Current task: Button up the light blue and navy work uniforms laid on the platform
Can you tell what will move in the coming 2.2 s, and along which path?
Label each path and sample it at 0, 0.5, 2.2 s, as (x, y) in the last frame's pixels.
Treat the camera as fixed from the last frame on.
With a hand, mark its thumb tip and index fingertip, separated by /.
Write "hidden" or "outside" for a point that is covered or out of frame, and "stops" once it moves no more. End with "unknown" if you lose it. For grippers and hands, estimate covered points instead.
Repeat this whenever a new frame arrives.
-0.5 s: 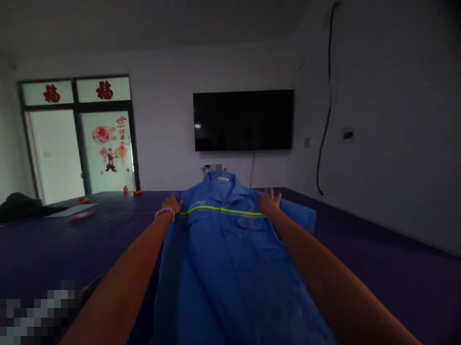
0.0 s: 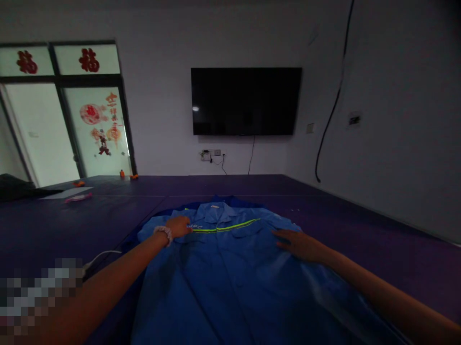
light blue short-sleeved work shirt: (229, 276) (222, 259) (240, 284)
left hand: (190, 229)/(187, 225) (179, 216)/(181, 212) outside/(187, 334)
right hand: (277, 242)/(272, 232) (261, 213)/(258, 209) (373, 328)/(352, 301)

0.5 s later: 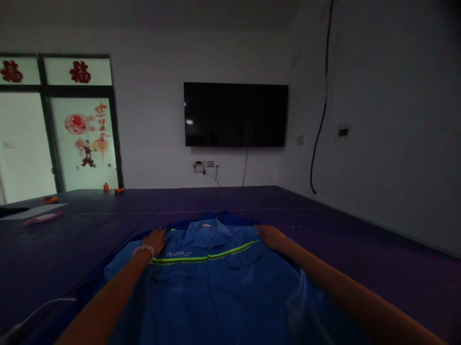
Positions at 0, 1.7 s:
light blue short-sleeved work shirt: (215, 295) outside
left hand: (164, 239)/(167, 233) outside
right hand: (259, 233)/(254, 227) outside

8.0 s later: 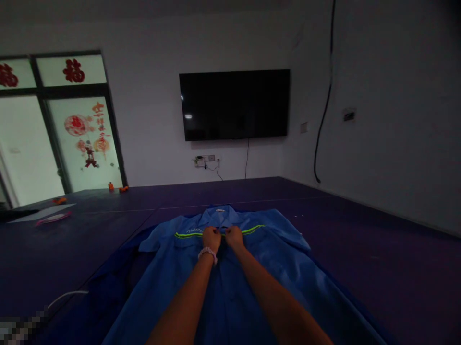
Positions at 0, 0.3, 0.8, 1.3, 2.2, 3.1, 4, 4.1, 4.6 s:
right hand: (229, 233)/(224, 235) (226, 236)/(222, 237) (225, 234)/(222, 231) (224, 232)/(223, 233) (227, 232)/(223, 231) (224, 232)/(219, 229) stops

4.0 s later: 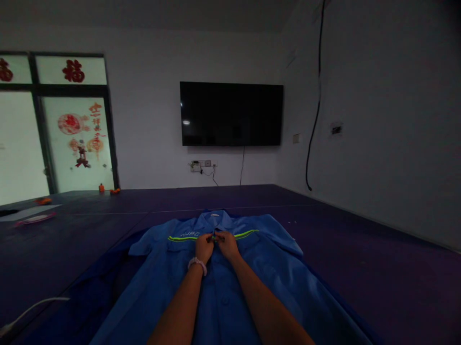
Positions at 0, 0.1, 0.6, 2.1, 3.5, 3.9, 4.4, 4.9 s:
right hand: (217, 238)/(211, 233) (217, 238)/(211, 233) (216, 238)/(211, 235) (216, 240)/(211, 243) (216, 241)/(212, 246) (216, 242)/(211, 245) (216, 239)/(212, 242) (219, 238)/(217, 245)

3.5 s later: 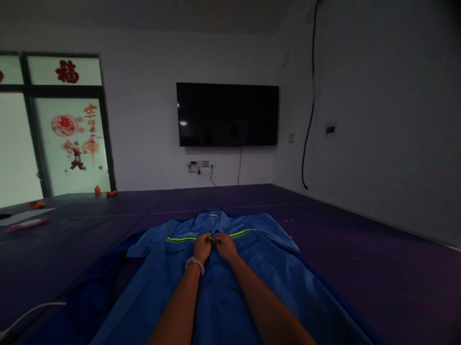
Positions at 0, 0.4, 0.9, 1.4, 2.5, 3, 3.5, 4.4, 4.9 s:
light blue short-sleeved work shirt: (218, 281) (217, 282) (217, 282) (218, 281) (217, 292) (220, 306) (222, 312) stops
left hand: (209, 241)/(213, 234) (209, 242)/(214, 234) (209, 238)/(212, 231) (208, 238)/(211, 232) (214, 243)/(217, 250) (216, 255)/(218, 261) (216, 266)/(218, 263) (211, 260)/(214, 263) (214, 267)/(218, 268)
right hand: (215, 241)/(211, 246) (214, 242)/(210, 245) (215, 239)/(211, 243) (218, 239)/(216, 245) (220, 241)/(216, 248) (219, 262)/(213, 260) (220, 265)/(213, 261) (221, 261)/(216, 262) (222, 261)/(217, 264)

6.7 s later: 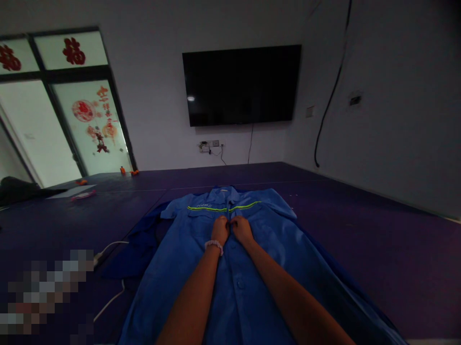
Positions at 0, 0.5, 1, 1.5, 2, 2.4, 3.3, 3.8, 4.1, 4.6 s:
left hand: (226, 225)/(230, 228) (226, 226)/(229, 225) (227, 227)/(228, 225) (228, 225)/(228, 224) (233, 239)/(228, 247) (231, 249)/(230, 253) (230, 249)/(230, 253) (231, 245)/(229, 254) (233, 252)/(231, 252) (233, 252)/(233, 253)
right hand: (236, 225)/(229, 223) (233, 226)/(225, 224) (233, 225)/(229, 225) (235, 224)/(229, 222) (235, 239)/(230, 238) (234, 250)/(231, 249) (235, 248)/(234, 250) (236, 248)/(237, 250) stops

